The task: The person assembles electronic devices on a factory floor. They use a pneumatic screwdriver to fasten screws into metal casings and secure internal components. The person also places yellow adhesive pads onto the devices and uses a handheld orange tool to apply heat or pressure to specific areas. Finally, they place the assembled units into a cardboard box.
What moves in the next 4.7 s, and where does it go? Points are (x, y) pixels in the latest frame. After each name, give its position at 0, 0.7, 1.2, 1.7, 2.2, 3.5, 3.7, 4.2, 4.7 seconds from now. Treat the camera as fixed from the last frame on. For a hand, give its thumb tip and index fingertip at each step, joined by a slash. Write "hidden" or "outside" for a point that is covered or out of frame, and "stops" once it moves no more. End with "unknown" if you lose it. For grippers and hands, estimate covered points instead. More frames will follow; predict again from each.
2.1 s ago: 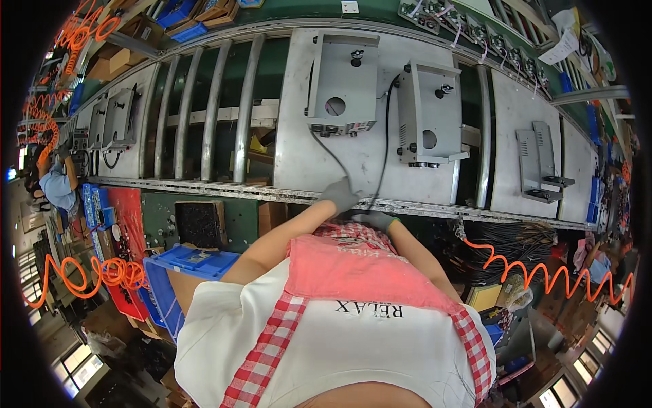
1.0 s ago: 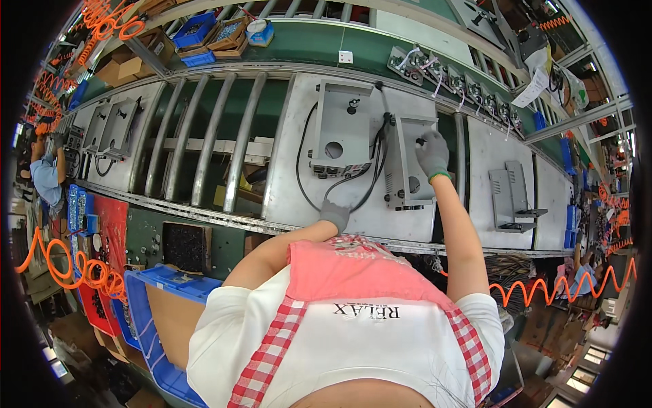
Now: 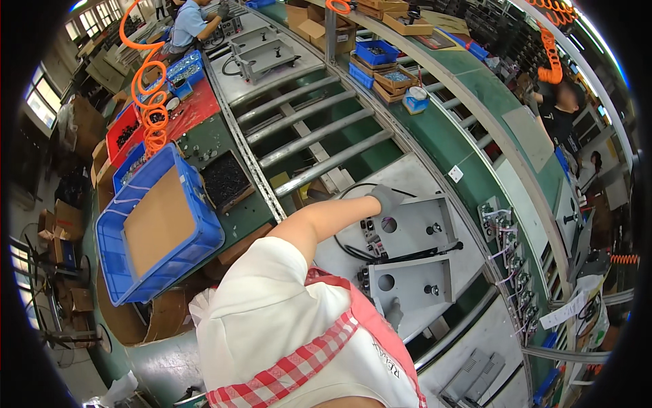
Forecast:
grey conveyor pallet board: (402, 252) (378, 235) (351, 180) (314, 143) (301, 114) hidden hidden hidden hidden
grey metal casing with black cord: (410, 228) (402, 208) (366, 147) (322, 105) (301, 81) hidden hidden hidden hidden
grey metal casing with black cord: (410, 290) (402, 269) (366, 202) (321, 150) (296, 122) hidden hidden hidden hidden
left hand: (387, 213)/(397, 199) (315, 256)/(319, 246) (295, 230)/(297, 221) (299, 216)/(299, 202) (289, 188)/(284, 174) (389, 328)/(395, 324) (396, 358)/(404, 356) unknown
right hand: (397, 301)/(393, 306) (365, 289)/(366, 296) (331, 250)/(332, 255) (366, 290)/(363, 289) (361, 286)/(358, 288) (276, 350)/(275, 350) (251, 339)/(252, 341) (240, 339)/(239, 338) (244, 340)/(243, 339)

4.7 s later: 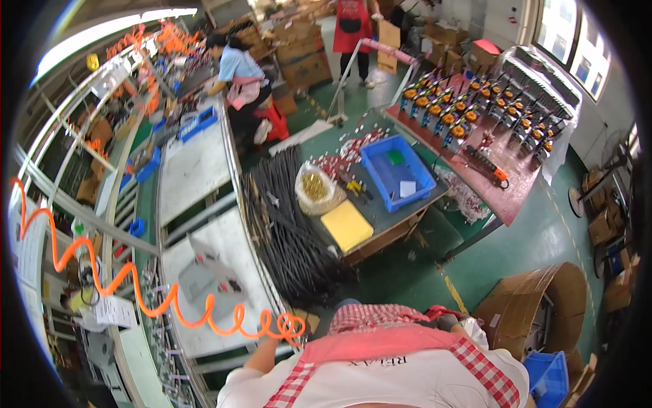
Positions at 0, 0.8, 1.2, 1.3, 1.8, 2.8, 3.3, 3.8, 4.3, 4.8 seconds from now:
grey metal plate with round hole: hidden hidden hidden hidden hidden (525, 299) (558, 301) (587, 265) (588, 211) (499, 175)
grey metal plate with round hole: hidden hidden hidden hidden hidden hidden hidden hidden (599, 263) (627, 203)
right hand: (435, 330)/(437, 328) (590, 208)/(592, 209) (601, 229)/(603, 227) (553, 274)/(554, 275) (527, 315)/(524, 317) (515, 305)/(512, 309) (550, 320)/(546, 317) (584, 289)/(579, 288) (605, 263)/(596, 263) (624, 187)/(630, 189)

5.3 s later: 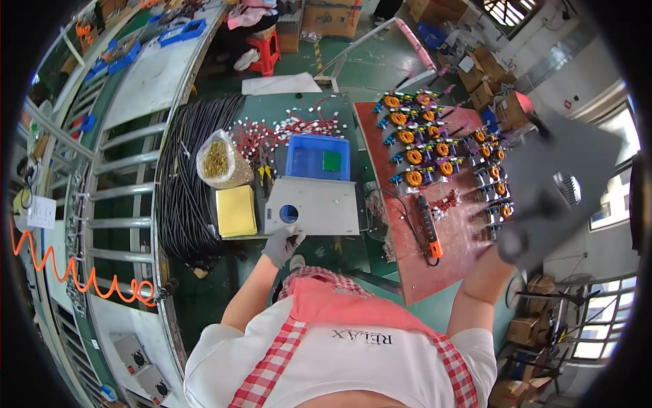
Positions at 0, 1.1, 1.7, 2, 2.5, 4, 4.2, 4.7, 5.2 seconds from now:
grey metal plate with round hole: (558, 184) (317, 156) stops
small bunch of yellow sheets: (236, 211) (236, 211) (234, 209) (233, 208) (232, 207) (220, 193) (216, 194) (222, 207) (213, 227)
yellow insulating sheet: hidden hidden hidden hidden hidden hidden (227, 178) (227, 197) (224, 190)
left hand: (292, 227)/(294, 227) (250, 220)/(228, 206) (297, 183)/(293, 157) (303, 182)/(302, 156) (237, 221)/(213, 207) (203, 211)/(207, 208) (202, 207)/(205, 204) (204, 224)/(208, 220) (209, 243)/(211, 240)
right hand: (509, 207)/(538, 181) (325, 189)/(324, 181) (324, 192)/(327, 184) (333, 205)/(337, 200) (329, 201)/(328, 194) (249, 170)/(247, 167) (252, 167)/(251, 164) (249, 175)/(248, 173) (235, 178)/(233, 169)

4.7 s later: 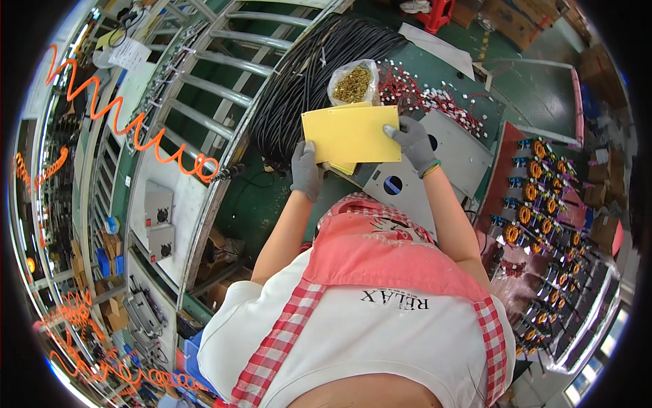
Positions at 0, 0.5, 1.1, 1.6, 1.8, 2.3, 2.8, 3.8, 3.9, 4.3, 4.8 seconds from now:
small bunch of yellow sheets: (341, 136) (317, 145) (340, 159) (350, 144) stops
yellow insulating sheet: hidden hidden (383, 130) (401, 133) (407, 142) (421, 198) (422, 197) (422, 197) (422, 197) (416, 196) (424, 204)
yellow insulating sheet: (357, 135) (354, 123) (397, 132) (414, 135) (422, 147) (463, 167) (457, 163) (464, 165) stops
left hand: (313, 141)/(319, 139) (304, 158)/(307, 155) (319, 167)/(320, 167) (332, 150)/(321, 145) (373, 135)/(374, 135) (410, 172)/(403, 166) (437, 148)/(435, 139) (414, 139)/(413, 131) (401, 145)/(400, 138) (389, 174)/(387, 168) (403, 183)/(396, 177)
right hand: (388, 127)/(387, 122) (370, 116)/(372, 106) (413, 131)/(412, 125) (431, 137)/(434, 136) (446, 150)/(444, 148) (480, 179)/(480, 172) (470, 173)/(474, 170) (473, 180)/(475, 179) (462, 191)/(463, 190) (431, 205)/(433, 202) (443, 212)/(444, 211)

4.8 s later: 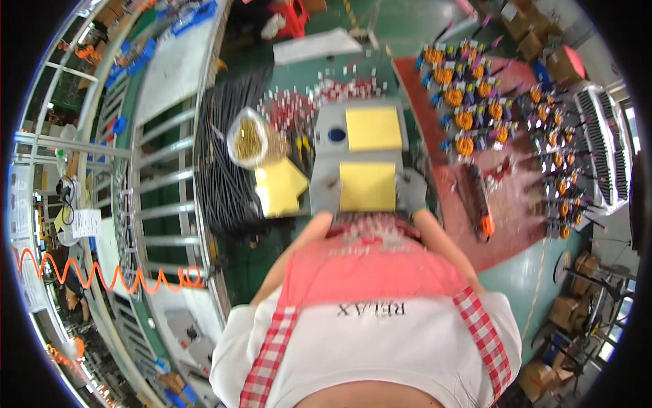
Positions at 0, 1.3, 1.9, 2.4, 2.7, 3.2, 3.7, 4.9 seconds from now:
circuit board with copper coil: (465, 145) (465, 145) (465, 145) (465, 145) (463, 145) (495, 158) (386, 148) (369, 129)
left hand: (342, 182)/(336, 181) (341, 184)/(337, 180) (340, 182)/(336, 179) (335, 180)/(333, 178) (315, 176)/(317, 174) (408, 159)/(413, 130) (345, 94)/(357, 97) (328, 145)/(330, 150)
right hand: (396, 177)/(399, 175) (397, 174)/(398, 172) (396, 174)/(397, 171) (409, 170)/(411, 166) (479, 129)/(483, 125) (536, 118)/(517, 117) (410, 185)/(412, 149) (391, 145)/(389, 113)

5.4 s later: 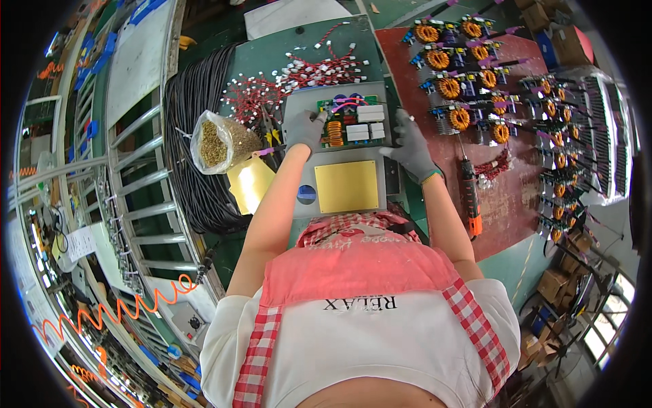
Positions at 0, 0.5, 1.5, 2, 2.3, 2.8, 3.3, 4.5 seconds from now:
circuit board with copper coil: (498, 132) (498, 132) (498, 132) (499, 125) (452, 176) (374, 197) (349, 195) (350, 180)
left hand: (324, 113)/(315, 116) (328, 111)/(319, 120) (321, 109)/(310, 114) (326, 180)/(323, 172) (386, 211)/(388, 192) (341, 229)/(345, 217) (284, 212)/(294, 206) (325, 173)/(317, 173)
right hand: (383, 150)/(399, 111) (372, 141)/(382, 106) (383, 140)/(388, 114) (500, 101)/(489, 104) (496, 186)/(477, 180) (365, 247)/(366, 198) (364, 228)/(376, 193) (361, 206)/(377, 176)

